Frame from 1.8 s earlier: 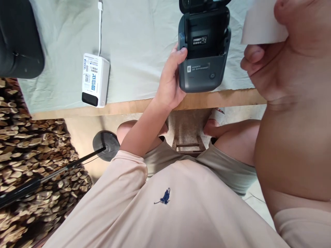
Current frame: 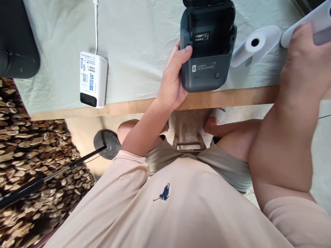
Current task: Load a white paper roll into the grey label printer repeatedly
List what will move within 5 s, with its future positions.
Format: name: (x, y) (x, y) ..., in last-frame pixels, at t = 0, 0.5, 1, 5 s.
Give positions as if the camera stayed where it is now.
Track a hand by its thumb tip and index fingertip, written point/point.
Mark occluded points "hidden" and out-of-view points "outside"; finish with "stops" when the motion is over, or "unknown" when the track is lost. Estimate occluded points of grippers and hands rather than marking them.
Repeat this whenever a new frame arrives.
grey label printer: (207, 48) (205, 52) (202, 57) (218, 58)
white paper roll with wide core: hidden hidden (222, 29) (219, 61)
left hand: (191, 48)/(209, 44) (190, 48)/(204, 42) (192, 52)/(203, 39) (202, 53)/(214, 40)

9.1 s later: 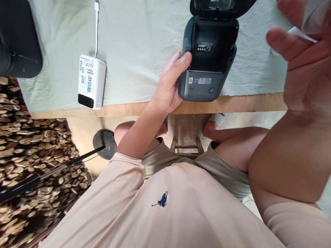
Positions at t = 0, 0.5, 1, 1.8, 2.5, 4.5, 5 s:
grey label printer: (208, 59) (207, 58) (208, 59) (208, 59) (203, 55) (208, 57) (208, 64)
white paper roll with narrow core: hidden (265, 31) (273, 26) (268, 11) (264, 37) (284, 15) (230, 48)
left hand: (190, 55)/(203, 48) (189, 55)/(200, 49) (190, 54)/(200, 50) (190, 54)/(202, 50) (182, 48)/(207, 48) (190, 56)/(199, 45) (196, 59)/(207, 46)

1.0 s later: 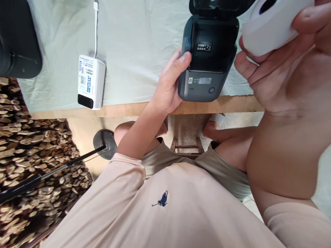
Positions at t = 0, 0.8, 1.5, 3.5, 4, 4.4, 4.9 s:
grey label printer: (208, 59) (208, 58) (202, 54) (208, 57) (208, 63) (209, 61) (203, 56)
white paper roll with narrow core: (274, 24) (268, 10) (265, 36) (286, 13) (230, 47) (217, 52) (199, 57)
left hand: (190, 54)/(199, 50) (189, 54)/(202, 49) (182, 48)/(207, 47) (190, 56)/(198, 45) (196, 59)/(207, 46) (195, 58)/(204, 46) (182, 48)/(203, 41)
right hand: (293, 26)/outside (302, 6)/outside (281, 39)/(286, 16) (260, 38)/outside (225, 58)/(235, 33) (221, 58)/(219, 42) (210, 80)/(199, 66)

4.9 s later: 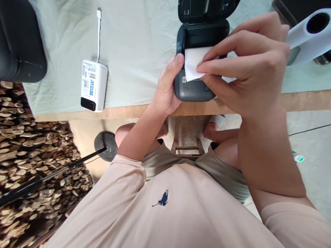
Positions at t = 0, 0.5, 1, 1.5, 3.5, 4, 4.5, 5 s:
grey label printer: (201, 61) (205, 63) (212, 67) (205, 62) (207, 63) (207, 63) (206, 59) (210, 64)
white paper roll with narrow core: (198, 62) (206, 71) (212, 79) (203, 86) (204, 90) (203, 90) (200, 82) (210, 68)
left hand: (181, 54)/(201, 47) (198, 80)/(197, 56) (199, 93)/(199, 49) (197, 83)/(195, 48) (177, 57)/(200, 43) (175, 58)/(192, 57) (171, 59)/(192, 60) (188, 59)/(209, 55)
right hand: (208, 83)/(198, 70) (258, 33)/(256, 11) unknown

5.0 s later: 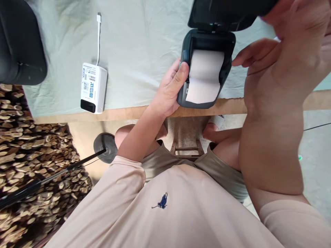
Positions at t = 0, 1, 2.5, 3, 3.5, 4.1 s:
white paper roll with narrow core: (206, 70) (231, 47) (237, 54) stops
white paper roll with wide core: (296, 40) (296, 40) (296, 40) (283, 38) hidden (212, 58)
left hand: (185, 62)/(205, 57) (185, 57)/(205, 50) (179, 55)/(203, 50) (182, 55)/(204, 49) (187, 59)/(201, 51) (189, 60)/(204, 51)

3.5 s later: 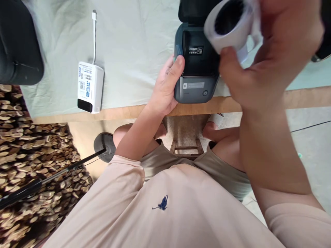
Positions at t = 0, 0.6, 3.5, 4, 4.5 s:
white paper roll with wide core: hidden (201, 55) (193, 92) (189, 90) (200, 68)
left hand: (181, 57)/(197, 49) (184, 57)/(199, 48) (171, 62)/(187, 66) (169, 65)/(181, 66) (184, 66)/(191, 54)
right hand: (226, 55)/(233, 14) (212, 67)/(208, 57) (212, 77)/(219, 20) (205, 88)/(220, 18) unknown

